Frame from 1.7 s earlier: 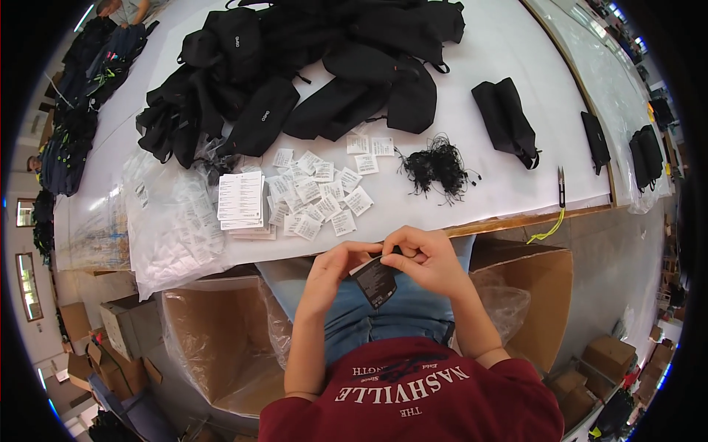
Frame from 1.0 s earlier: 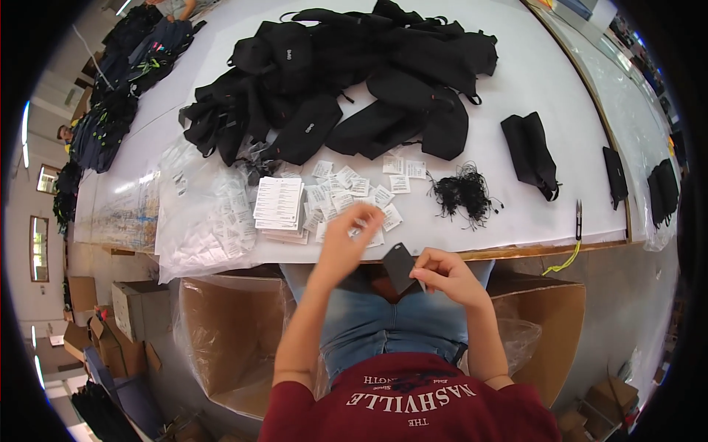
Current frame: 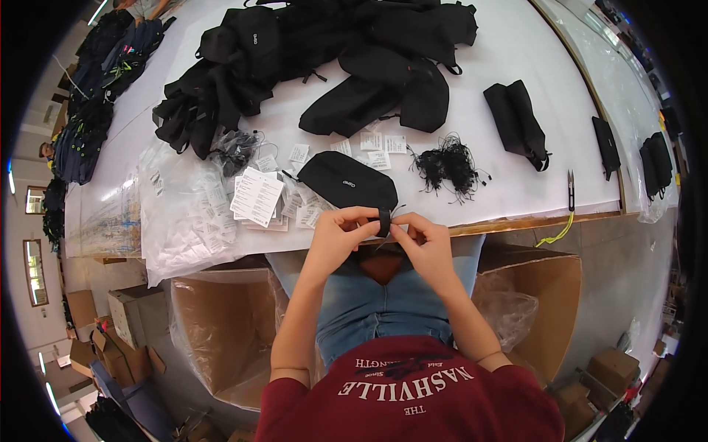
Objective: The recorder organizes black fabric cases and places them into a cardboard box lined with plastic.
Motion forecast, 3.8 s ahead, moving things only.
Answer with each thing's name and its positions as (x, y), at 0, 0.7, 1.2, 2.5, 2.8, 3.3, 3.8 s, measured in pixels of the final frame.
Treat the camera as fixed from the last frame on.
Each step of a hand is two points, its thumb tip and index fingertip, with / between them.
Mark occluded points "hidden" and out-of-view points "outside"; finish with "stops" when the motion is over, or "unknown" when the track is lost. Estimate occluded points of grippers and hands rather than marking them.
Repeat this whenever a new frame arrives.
black zippered fabric case: (348, 183) (351, 183) (351, 183) (351, 183) (351, 183) (340, 184) (356, 199)
black and white hang tag: (402, 251) (408, 227) (408, 241) (401, 235) (407, 225) (401, 234) (396, 242)
left hand: (377, 226)/(380, 215) (368, 232)/(368, 232) (383, 234)/(383, 227) (391, 238)/(388, 232) (395, 242)/(388, 237) (415, 284)/(405, 278) (352, 222)/(348, 205)
right hand: (394, 229)/(394, 226) (420, 217)/(422, 211) (410, 222)/(409, 216) (404, 236)/(407, 238) (403, 246)/(405, 243) (356, 229)/(353, 188) (390, 211)/(386, 199)

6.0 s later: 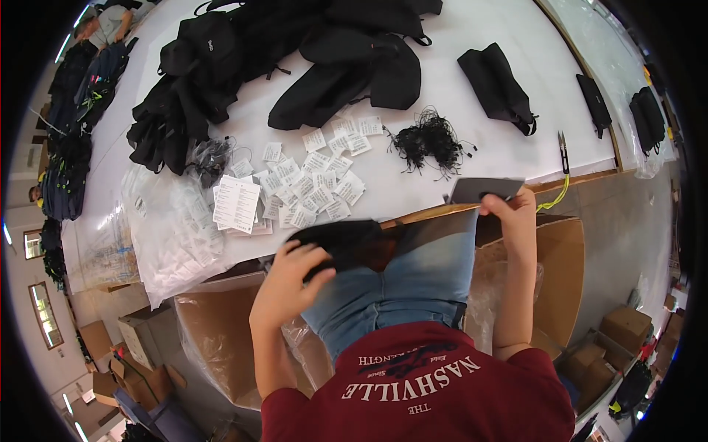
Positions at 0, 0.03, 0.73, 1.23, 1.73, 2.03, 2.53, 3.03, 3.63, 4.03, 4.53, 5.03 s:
black zippered fabric case: (337, 243) (352, 256) (389, 281) (368, 293) (354, 285) (359, 238) (323, 234) (327, 229) (326, 231) (311, 234) (359, 244) (341, 234)
black and white hang tag: (486, 190) (494, 187) (437, 205) hidden hidden hidden hidden hidden hidden hidden hidden hidden
small white desiccant packet: (303, 218) (303, 218) (303, 218) (303, 218) (296, 220) (362, 239) (340, 234) hidden hidden hidden hidden hidden
left hand: (329, 267)/(322, 257) (338, 278)/(331, 268) (376, 304)/(371, 293) (372, 307)/(367, 297) (303, 223)/(289, 217) (345, 244)/(334, 227) (318, 252)/(331, 231) (332, 239)/(337, 222) (323, 238)/(321, 219) (310, 238)/(308, 220) (371, 259)/(364, 227) (340, 236)/(355, 222)
right hand: (480, 199)/(480, 199) (492, 190)/(489, 188) (439, 204)/(448, 214) (381, 293)/(391, 288) (385, 297)/(389, 283) (390, 264)/(390, 251) (359, 265)/(361, 248) (368, 259)/(372, 242) (393, 227)/(386, 230) (387, 255)/(385, 234) (388, 213)/(384, 197) (382, 233)/(379, 230)

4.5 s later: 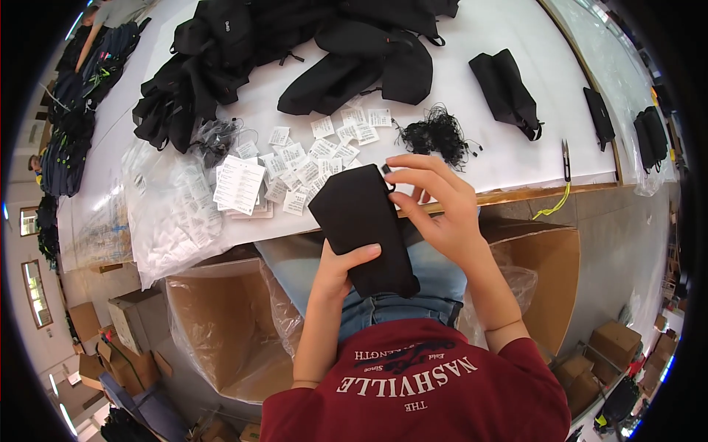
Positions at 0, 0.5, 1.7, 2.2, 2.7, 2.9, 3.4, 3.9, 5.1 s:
black zippered fabric case: (365, 230) (348, 219) (314, 219) (342, 212) (357, 225) (372, 225) (552, 73) (535, 89) (535, 89)
black and white hang tag: hidden hidden hidden hidden (240, 181) (240, 181) (240, 181) (238, 185) (276, 199)
left hand: (375, 247)/(370, 215) (345, 223)/(360, 211) (296, 217)/(320, 210) (299, 217)/(323, 196) (316, 231)/(306, 209) (320, 237)/(314, 219) (271, 222)/(278, 211) (226, 193)/(208, 183) (262, 202)/(257, 185)
right hand: (398, 199)/(395, 183) (390, 221)/(387, 216) (370, 275)/(369, 268) (382, 238)/(356, 201) (408, 217)/(398, 192) (420, 221)/(408, 199) (555, 110)/(556, 88) (494, 148)/(499, 140) (474, 160)/(478, 158)

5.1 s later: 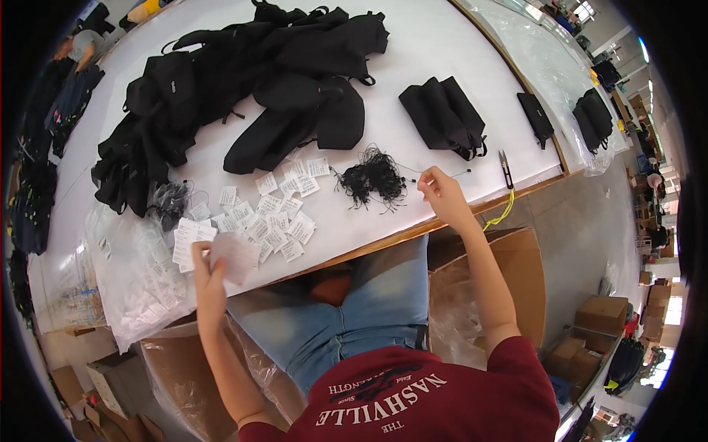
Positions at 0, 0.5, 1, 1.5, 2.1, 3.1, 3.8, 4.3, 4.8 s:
black zippered fabric case: (258, 140) (258, 140) (258, 140) (258, 140) (258, 140) (253, 145) (277, 193) stops
black and white hang tag: (232, 257) (325, 262) (313, 267) (316, 268) (325, 294) (364, 271) (358, 253) (339, 265) (339, 271)
thin black tag string: (440, 177) (354, 239) (336, 249) (335, 251) hidden hidden (366, 232) (348, 244) hidden
left hand: (220, 260)/(213, 244) (346, 270)/(317, 242) (321, 264)/(314, 255) (323, 274)/(317, 266) (313, 273)/(317, 271) (205, 156)/(203, 144) (352, 257)/(344, 245) (333, 264)/(331, 263) (336, 255)/(340, 251)
right hand: (414, 191)/(419, 188) (345, 246)/(345, 241) (334, 255)/(333, 251) (330, 255)/(328, 248) (325, 275)/(326, 273) (361, 245)/(359, 252) (382, 213)/(375, 216) (349, 252)/(339, 249) (345, 267)/(342, 264)

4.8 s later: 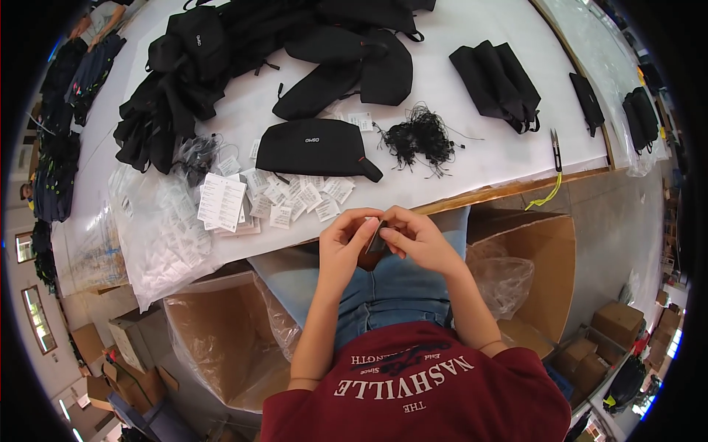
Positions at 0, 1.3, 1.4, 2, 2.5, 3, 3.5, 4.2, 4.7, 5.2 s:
black zippered fabric case: (312, 149) (314, 146) (313, 145) (330, 172) (329, 179) (329, 179) (329, 179) (329, 179) (326, 173) (337, 199)
black and white hang tag: (376, 239) (405, 234) (400, 235) (385, 236) (371, 237) (383, 234) (386, 234) (390, 241) hidden hidden
thin black tag string: hidden (404, 203) (398, 203) (381, 223) (371, 221) (378, 235) hidden hidden hidden hidden
left hand: (372, 220)/(377, 215) (367, 179)/(375, 165) (371, 175)/(376, 163) (362, 229)/(359, 221) (329, 228)/(326, 227) (372, 239)/(371, 241) (382, 239)/(379, 241) (394, 251)/(380, 251) (399, 283)/(390, 277) (331, 224)/(339, 206)
right hand: (382, 233)/(378, 229) (406, 212)/(401, 210) (401, 212)/(397, 210) (381, 226)/(381, 222) (397, 220)/(397, 214) (396, 235)/(399, 229) (391, 229)/(394, 234) (391, 243)/(402, 249) (338, 208)/(340, 184) (377, 212)/(377, 203)

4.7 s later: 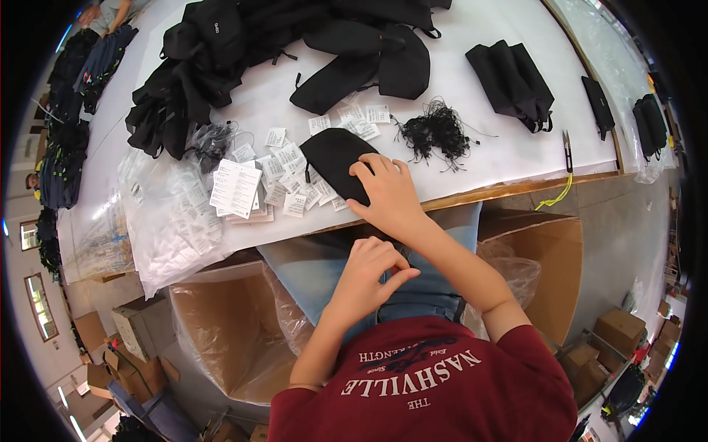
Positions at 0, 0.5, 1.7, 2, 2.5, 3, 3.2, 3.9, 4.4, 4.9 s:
black zippered fabric case: (341, 164) (354, 188) (356, 203) (363, 208) (317, 200) (391, 290) (401, 300) (400, 301) (385, 263) (378, 279)
black and white hang tag: hidden hidden hidden hidden (444, 213) (444, 175) (423, 200) (429, 218) (375, 252) hidden
thin black tag string: hidden hidden hidden hidden (398, 201) (449, 227) (443, 250) (448, 257) hidden hidden
left hand: (411, 275)/(402, 269) (345, 214)/(355, 195) (346, 250)/(350, 230) (361, 256)/(361, 238) (322, 238)/(313, 226) (381, 307)/(375, 295) (397, 329)/(391, 318) (397, 330)/(392, 319) (381, 287)/(380, 275) (359, 239)/(352, 227)
right hand: (351, 200)/(354, 176) (392, 202)/(393, 193) (414, 240)/(405, 214) (392, 239)/(386, 197) (438, 221)/(429, 220) (450, 180)/(443, 185) (427, 205)/(420, 217) (438, 212)/(432, 229) (400, 265)/(419, 263) (402, 290)/(414, 278)

